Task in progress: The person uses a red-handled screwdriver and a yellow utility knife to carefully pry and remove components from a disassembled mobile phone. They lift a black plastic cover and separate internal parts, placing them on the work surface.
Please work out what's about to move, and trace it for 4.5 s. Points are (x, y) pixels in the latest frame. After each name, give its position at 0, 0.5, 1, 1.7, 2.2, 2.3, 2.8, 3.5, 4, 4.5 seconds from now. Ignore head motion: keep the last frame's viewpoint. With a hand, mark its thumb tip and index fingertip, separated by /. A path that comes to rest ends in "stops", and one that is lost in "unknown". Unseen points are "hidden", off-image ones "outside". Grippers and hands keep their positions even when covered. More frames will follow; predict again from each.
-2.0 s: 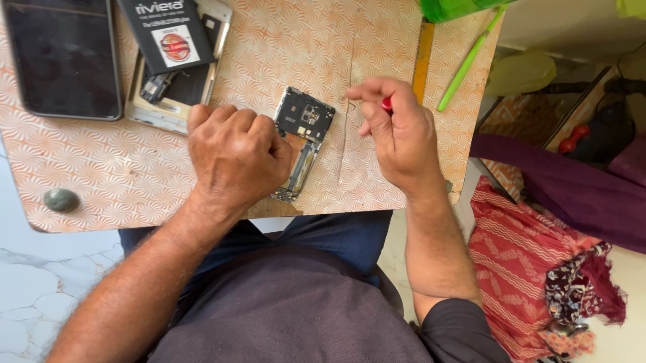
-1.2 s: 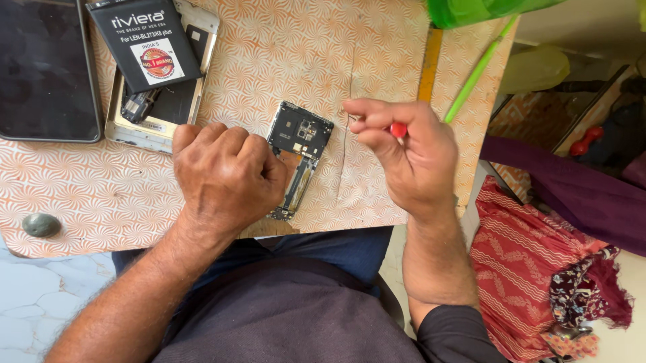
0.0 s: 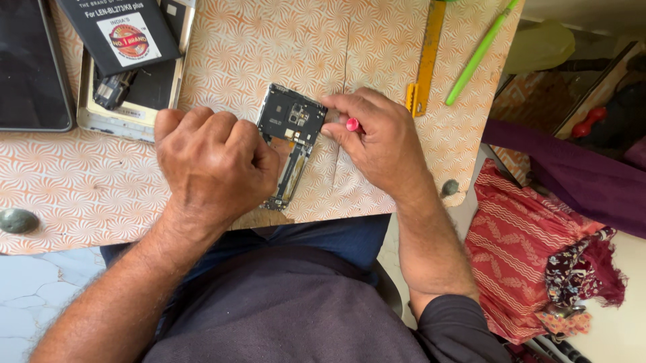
disassembled phone with black inner cover: (283, 147) (273, 238) (222, 300) (207, 304) (183, 300) (181, 293) (181, 292) (156, 317) (147, 360) outside
red-handled screwdriver: (351, 125) (338, 219) (296, 289) (272, 286) (217, 280) (214, 275) (217, 278) (177, 352) (114, 309) outside
left hand: (253, 138)/(240, 159) (238, 226)/(221, 252) (186, 282)/(164, 314) (171, 288)/(148, 316) (152, 291)/(127, 321) (150, 286)/(125, 315) (155, 286)/(128, 310) (113, 298)/(86, 327) (101, 314)/(68, 346) outside
right hand: (322, 131)/(323, 99) (294, 231)/(305, 188) (256, 286)/(253, 258) (236, 292)/(229, 255) (180, 288)/(173, 243) (178, 284)/(171, 237) (177, 282)/(166, 244) (145, 352)/(142, 348) (117, 307)/(88, 299) outside

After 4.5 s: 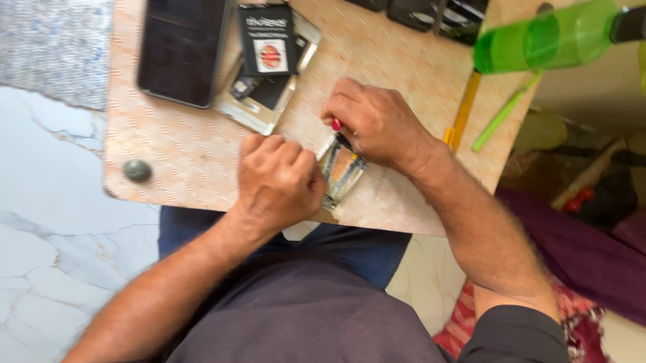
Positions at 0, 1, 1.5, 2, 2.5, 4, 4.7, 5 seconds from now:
disassembled phone with black inner cover: (341, 164) (431, 161) (436, 156) (440, 153) (437, 153) (426, 144) stops
red-handled screwdriver: (336, 125) (523, 136) (549, 140) (537, 131) (540, 129) (457, 127) stops
left hand: (311, 163)/(302, 174) (413, 152)/(439, 111) (437, 149)/(466, 108) (440, 149)/(471, 104) (439, 148)/(469, 102) (424, 167)/(412, 123) (419, 145)/(402, 139) (420, 138)/(405, 133)
right hand: (316, 117)/(312, 110) (497, 134)/(496, 135) (547, 147)/(585, 126) (534, 138)/(570, 118) (520, 138)/(563, 110) (440, 151)/(455, 111) (439, 152)/(450, 116) (429, 154)/(453, 108)

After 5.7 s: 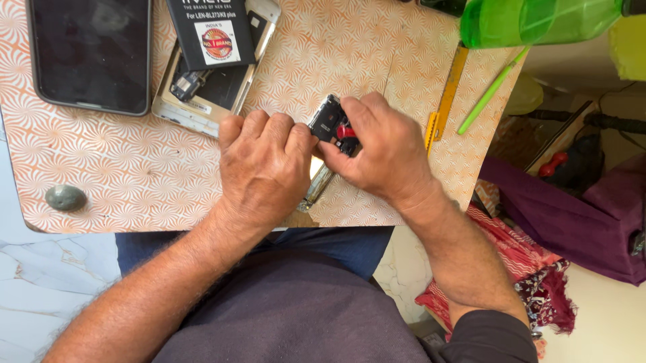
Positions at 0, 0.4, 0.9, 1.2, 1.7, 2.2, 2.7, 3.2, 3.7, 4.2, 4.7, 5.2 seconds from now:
disassembled phone with black inner cover: (321, 146) (321, 139) (314, 131) (300, 117) (301, 121) (311, 132) (324, 141) (330, 163) (321, 158) (334, 151) (370, 175) (401, 216)
red-handled screwdriver: (344, 131) (343, 136) (337, 129) (327, 119) (327, 119) (334, 131) (351, 137) (365, 142) (363, 141) (361, 142) (403, 161) (438, 203)
left hand: (313, 140)/(300, 146) (310, 135)/(299, 142) (299, 132)/(290, 139) (281, 117)/(273, 125) (280, 124)/(272, 128) (292, 132)/(286, 133) (312, 142)/(301, 115) (323, 171)/(327, 136) (317, 179)/(320, 140) (328, 148)/(320, 124) (362, 157)/(356, 143) (391, 190)/(380, 175)
right hand: (322, 146)/(345, 101) (315, 137)/(346, 93) (309, 133)/(336, 92) (298, 124)/(322, 82) (297, 128)/(322, 85) (301, 136)/(326, 96) (312, 142)/(343, 99) (331, 156)/(360, 106) (323, 156)/(353, 104) (324, 149)/(351, 109) (364, 162)/(398, 131) (406, 206)/(441, 185)

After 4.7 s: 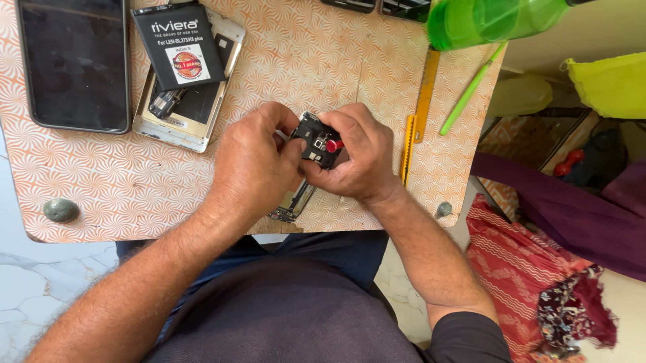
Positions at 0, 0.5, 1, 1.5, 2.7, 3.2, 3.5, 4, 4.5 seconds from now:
disassembled phone with black inner cover: (306, 161) (341, 200) (350, 243) (326, 247) (317, 202) (326, 196) stops
red-handled screwdriver: (334, 145) (370, 184) (390, 228) (412, 234) (363, 207) (362, 210) (360, 211) (360, 199) (355, 201)
left hand: (299, 145)/(291, 132) (333, 177)/(320, 162) (343, 209)/(328, 195) (322, 208)/(308, 192) (306, 203)/(295, 190) (314, 192)/(305, 174) (317, 191)/(307, 175) (325, 206)/(312, 199) (324, 197)/(308, 183)
right hand: (299, 150)/(324, 116) (340, 189)/(365, 164) (354, 236)/(385, 209) (361, 254)/(383, 191) (324, 208)/(333, 177) (324, 208)/(337, 175) (327, 210)/(339, 171) (321, 209)/(341, 162) (321, 207)/(338, 172)

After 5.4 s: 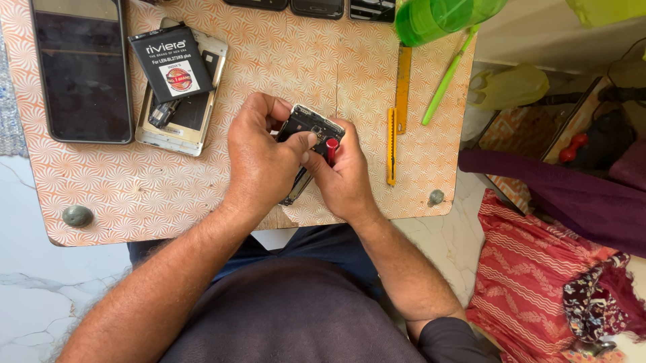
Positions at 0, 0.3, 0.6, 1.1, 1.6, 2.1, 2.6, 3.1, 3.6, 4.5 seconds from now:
disassembled phone with black inner cover: (308, 148) (306, 149) (299, 151) (294, 158) (299, 160) (299, 150) (298, 128) (300, 135) (308, 127) (306, 124)
red-handled screwdriver: (332, 148) (329, 143) (328, 142) (326, 143) (325, 143) (328, 133) (328, 113) (349, 112) (353, 116) (352, 106)
left hand: (311, 135)/(286, 121) (308, 130)/(283, 124) (299, 126)/(279, 123) (286, 127)/(274, 125) (285, 149)/(287, 106) (282, 141)/(288, 99) (285, 115)/(285, 81) (285, 124)/(290, 90) (290, 121)/(291, 84) (293, 115)/(295, 81)
right hand: (302, 153)/(316, 125) (299, 145)/(312, 123) (296, 146)/(306, 121) (293, 156)/(308, 115) (297, 156)/(322, 109) (299, 149)/(313, 101) (300, 130)/(321, 82) (318, 125)/(332, 97) (328, 122)/(327, 110) (324, 123)/(331, 77)

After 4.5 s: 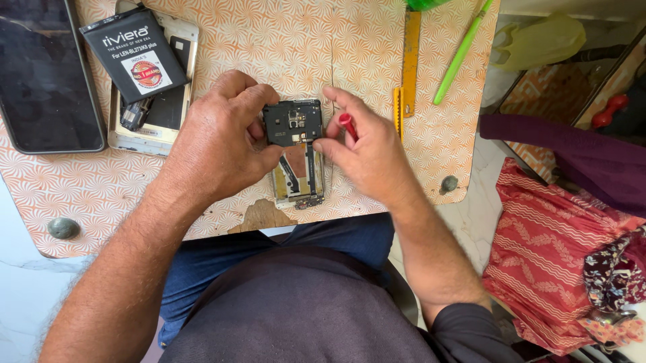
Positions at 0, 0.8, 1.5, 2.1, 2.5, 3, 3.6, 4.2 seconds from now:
disassembled phone with black inner cover: (295, 152) (303, 149) (312, 151) (317, 167) (317, 178) (312, 181) (312, 173) (330, 177)
red-handled screwdriver: (348, 125) (358, 117) hidden hidden (318, 139) (309, 147) (310, 142) hidden
left hand: (277, 147)/(277, 108) (284, 146)/(285, 100) (294, 146)/(285, 91) (301, 138)/(312, 105) (293, 152)/(311, 131) (286, 151)/(289, 138) (283, 148)/(288, 120) (318, 171)/(317, 114)
right hand: (317, 147)/(322, 93) (321, 141)/(324, 98) (345, 130)/(296, 103) (336, 145)/(286, 122) (327, 151)/(278, 135) (319, 158)/(274, 150) (323, 155)/(277, 148) (363, 160)/(294, 169)

